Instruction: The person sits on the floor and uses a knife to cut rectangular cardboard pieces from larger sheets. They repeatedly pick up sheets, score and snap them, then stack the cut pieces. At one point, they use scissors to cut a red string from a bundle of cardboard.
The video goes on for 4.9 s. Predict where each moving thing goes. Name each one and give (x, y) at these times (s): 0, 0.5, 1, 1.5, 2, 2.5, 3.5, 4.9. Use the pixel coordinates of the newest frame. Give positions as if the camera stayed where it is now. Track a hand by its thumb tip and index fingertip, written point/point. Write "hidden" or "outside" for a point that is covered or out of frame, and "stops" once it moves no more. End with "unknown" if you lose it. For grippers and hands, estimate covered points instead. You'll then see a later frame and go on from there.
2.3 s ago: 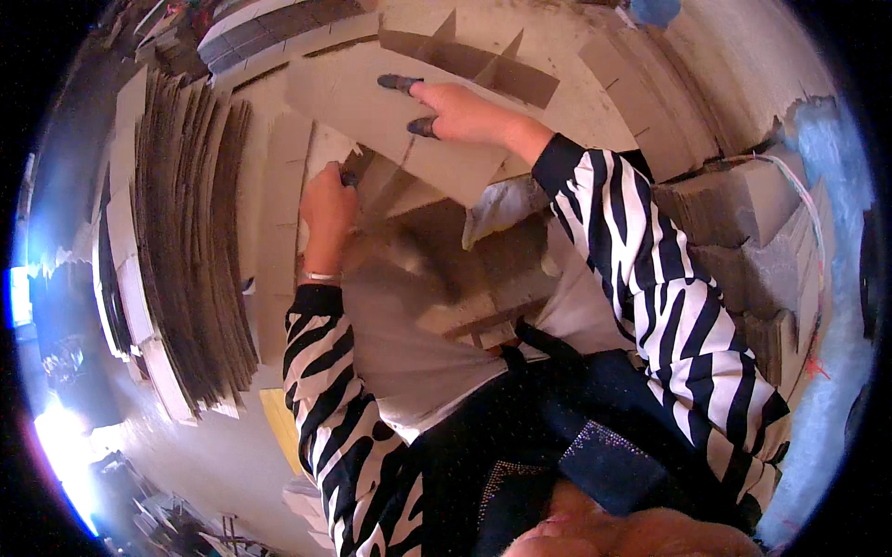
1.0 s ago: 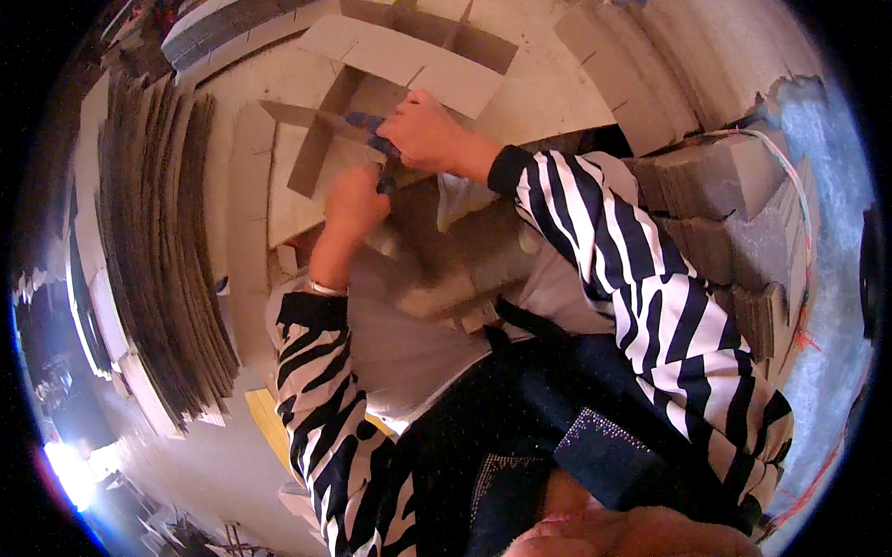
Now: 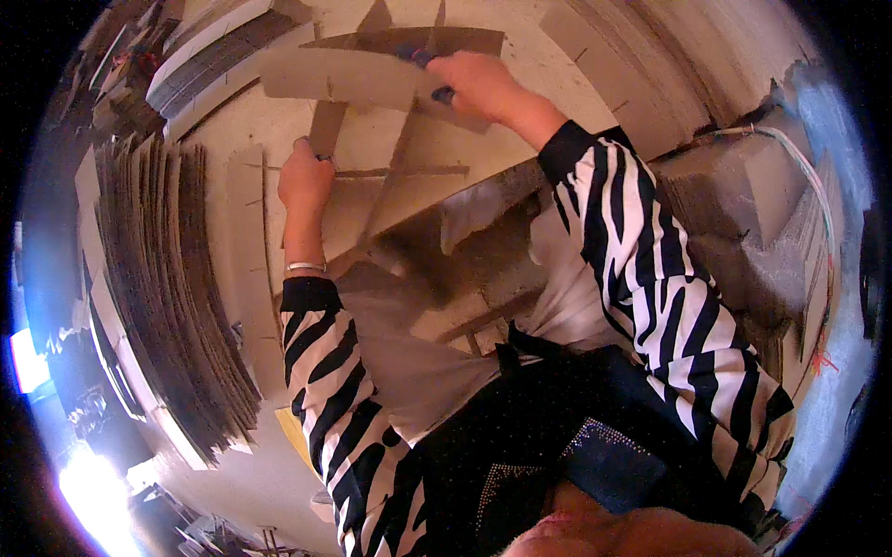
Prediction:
slotted cardboard strip: (374, 82) (353, 68) (376, 81) (379, 84) (388, 91) (391, 103) hidden hidden
left hand: (318, 162)/(309, 154) (312, 152)/(308, 148) (326, 151)/(317, 150) (325, 155)/(312, 149) (373, 165)/(371, 146) (300, 178)/(298, 181) (141, 268)/(127, 237) (723, 157)/(741, 146)
right hand: (457, 91)/(434, 74) (451, 88)/(429, 75) (461, 99)/(441, 81) (454, 92)/(430, 82) (460, 104)/(439, 95) (471, 78)/(468, 72) (454, 99)/(451, 88) (796, 218)/(795, 210)

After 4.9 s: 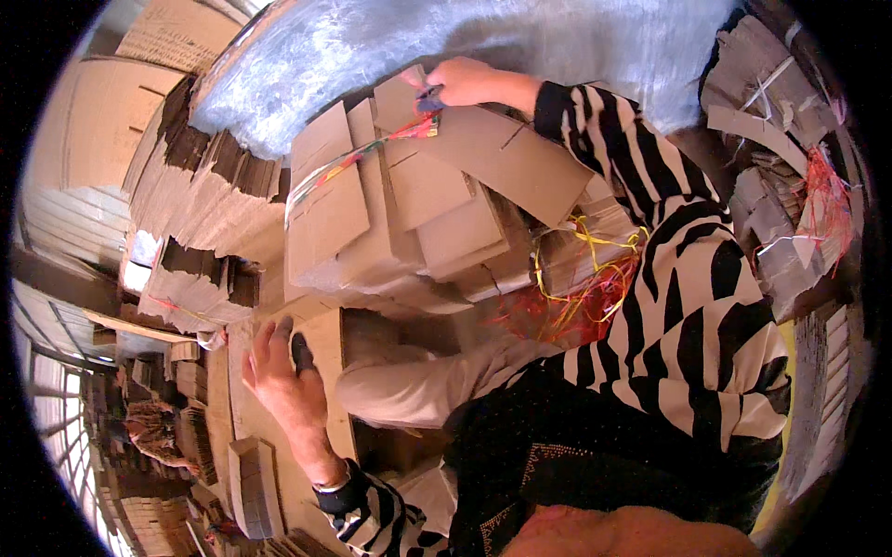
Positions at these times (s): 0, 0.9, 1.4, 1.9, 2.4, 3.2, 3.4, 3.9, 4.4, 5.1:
multicolored plastic binding strap: (334, 167) (334, 167) (334, 167) (334, 167) (334, 167) (314, 183) (315, 192) (317, 186) (320, 188) (332, 174)
knotted red string: (415, 125) (433, 101) (433, 101) (418, 111) (424, 116) (399, 122) (396, 114) (421, 123) (414, 105) (417, 109)
slotted cardboard strip: (495, 150) (498, 144) (460, 163) (442, 173) (439, 180) (449, 186) stops
left hand: (296, 343)/(286, 319) (540, 218)/(555, 185) (466, 246)/(480, 196) (435, 253)/(453, 203) (416, 269)/(430, 227) (380, 140)/(372, 109) (384, 140)/(383, 126) (373, 126)/(384, 120) (380, 129)/(387, 122) (401, 122)/(397, 111)
right hand: (443, 96)/(440, 91) (573, 77)/(553, 73) (471, 97)/(467, 91) (421, 92)/(416, 92) (472, 98)/(459, 93) (354, 73)/(343, 75) (353, 77)/(323, 66) (419, 102)/(426, 93) (426, 81)/(408, 75) (403, 84)/(367, 70)

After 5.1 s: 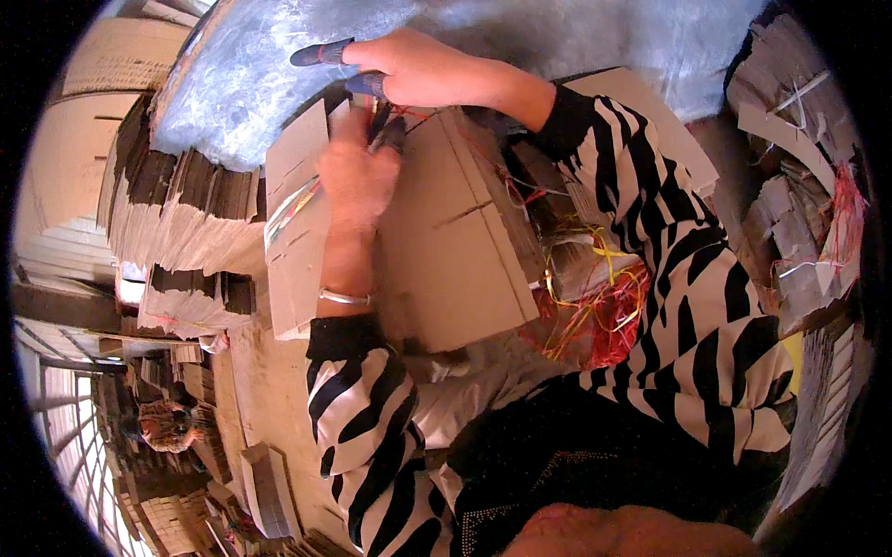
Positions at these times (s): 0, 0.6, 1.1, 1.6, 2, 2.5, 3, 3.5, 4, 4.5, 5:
multicolored plastic binding strap: (301, 198) (295, 205) (284, 227) (287, 241) (294, 233) (305, 210) (305, 210) (305, 210) (295, 219) (289, 226) (278, 230)
knotted red string: (397, 111) (385, 129) (347, 110) (391, 145) (380, 148) (363, 154) (363, 154) (382, 137) (397, 124) (406, 117) (427, 98)
black-handled scissors: hidden hidden hidden hidden hidden (192, 121) (217, 178) (310, 131) (440, 105) (473, 152) (428, 147)
left hand: (378, 130)/(372, 115) (350, 129)/(364, 116) (346, 148)/(342, 128) (357, 187)/(359, 168) (375, 193)/(371, 163) (271, 172)/(275, 144) (185, 201)/(210, 179) (252, 119)/(281, 94) (359, 138)/(365, 133) (334, 128)/(341, 119) (323, 140)/(331, 120)
right hand: (376, 82)/(325, 68) (374, 103)/(361, 80) (383, 121)/(379, 109) (225, 29)/(229, 14) (176, 37)/(180, 29) outside/(184, 0) (243, 81)/(227, 135) (295, 178)/(289, 200) (462, 106)/(481, 158) (497, 132)/(519, 197) (432, 125)/(435, 171)

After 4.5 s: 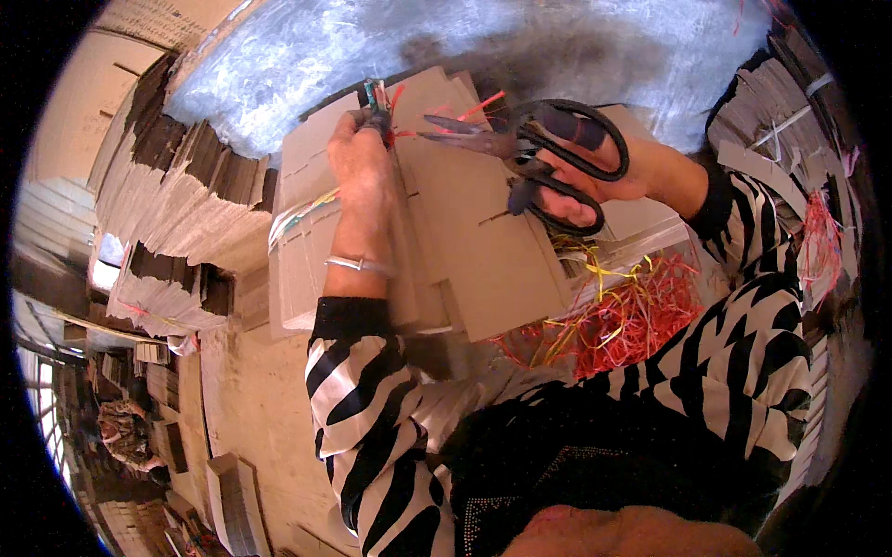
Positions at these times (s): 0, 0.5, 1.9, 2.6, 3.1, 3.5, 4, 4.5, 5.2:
multicolored plastic binding strap: (315, 206) (306, 206) (357, 393) (359, 391) (358, 399) (362, 393) (351, 407) hidden hidden
knotted red string: (453, 118) (491, 103) stops
black-handled scissors: (527, 149) (485, 141) hidden hidden hidden hidden hidden hidden hidden
left hand: (375, 119)/(382, 113) (366, 127)/(376, 110) (348, 405)/(345, 405) (347, 408)/(346, 402) (351, 416)/(344, 404) (353, 415)/(345, 402) (335, 416)/(328, 406) (487, 413)/(473, 386) (476, 347)/(485, 327)
right hand: (552, 134)/(559, 192) (494, 121)/(485, 163) outside outside outside outside outside (589, 140)/(561, 130) (557, 182)/(534, 175)

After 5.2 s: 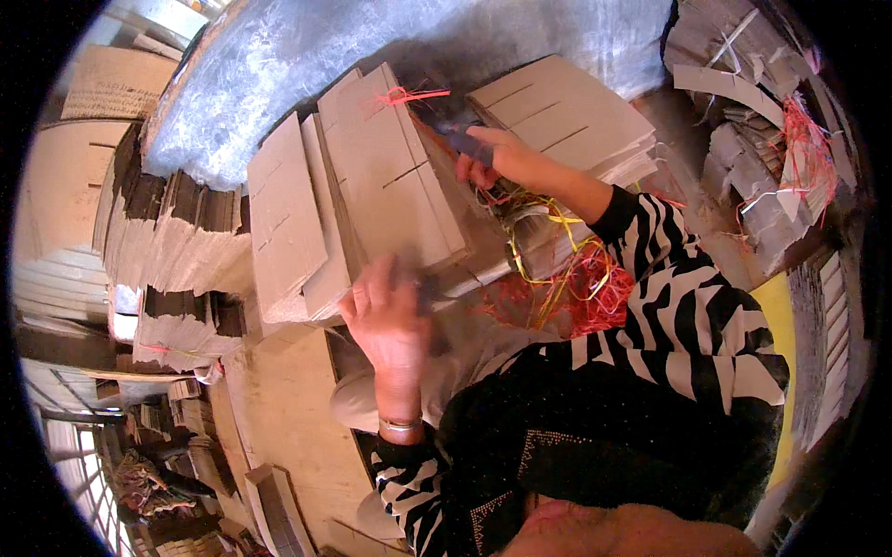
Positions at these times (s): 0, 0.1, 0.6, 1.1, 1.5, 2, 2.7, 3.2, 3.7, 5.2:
slotted cardboard strip: (393, 178) (393, 178) (409, 164) (415, 146) (400, 149) (277, 101) (350, 136) (347, 122) (352, 153) hidden
stack of slotted cardboard strips: (390, 198) (390, 198) (390, 198) (390, 198) (390, 198) (390, 198) (400, 178) (385, 145) (370, 165) (328, 444)
left hand: (409, 306)/(409, 287) (412, 303)/(415, 288) (402, 310)/(385, 280) (443, 284)/(433, 246) (403, 260)/(367, 218) (332, 196)/(298, 138) (360, 200)/(352, 189) (408, 254)/(367, 162) (441, 270)/(412, 219) (379, 440)/(361, 461)
right hand: (467, 149)/(451, 148) (458, 155)/(444, 152) (445, 135)/(424, 135) (456, 139)/(440, 119) (452, 123)/(438, 90) (497, 129)/(477, 127) (474, 210)/(455, 220) (438, 155)/(414, 176) (450, 149)/(417, 157) (346, 403)/(351, 400)

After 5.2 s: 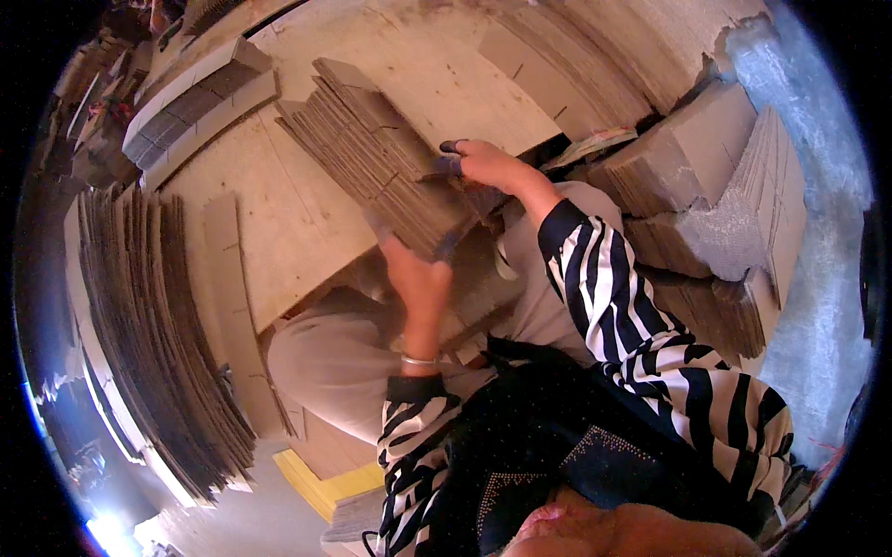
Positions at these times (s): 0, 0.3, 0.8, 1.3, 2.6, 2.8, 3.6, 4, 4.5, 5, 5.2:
stack of slotted cardboard strips: (379, 160) (367, 155) (373, 137) (384, 164) (386, 178) (387, 180) (371, 172) (372, 169) (381, 146) (360, 130) (357, 130)
left hand: (448, 237)/(394, 221) (436, 244)/(384, 222) (454, 256)/(414, 228) (467, 294)/(421, 251) (446, 267)/(392, 255) (434, 243)/(384, 239) (370, 215)/(340, 201) (373, 212)/(338, 196) (383, 182)/(365, 163) (372, 163)/(343, 161) (362, 168)/(331, 169)
right hand: (452, 167)/(449, 168) (440, 118)/(443, 119) (390, 76)/(397, 53) (359, 47)/(381, 23) (400, 110)/(416, 67) (404, 110)/(421, 65) (416, 108)/(424, 76) (413, 116)/(415, 90) (408, 135)/(398, 113) (443, 170)/(425, 144) (443, 165)/(423, 140)

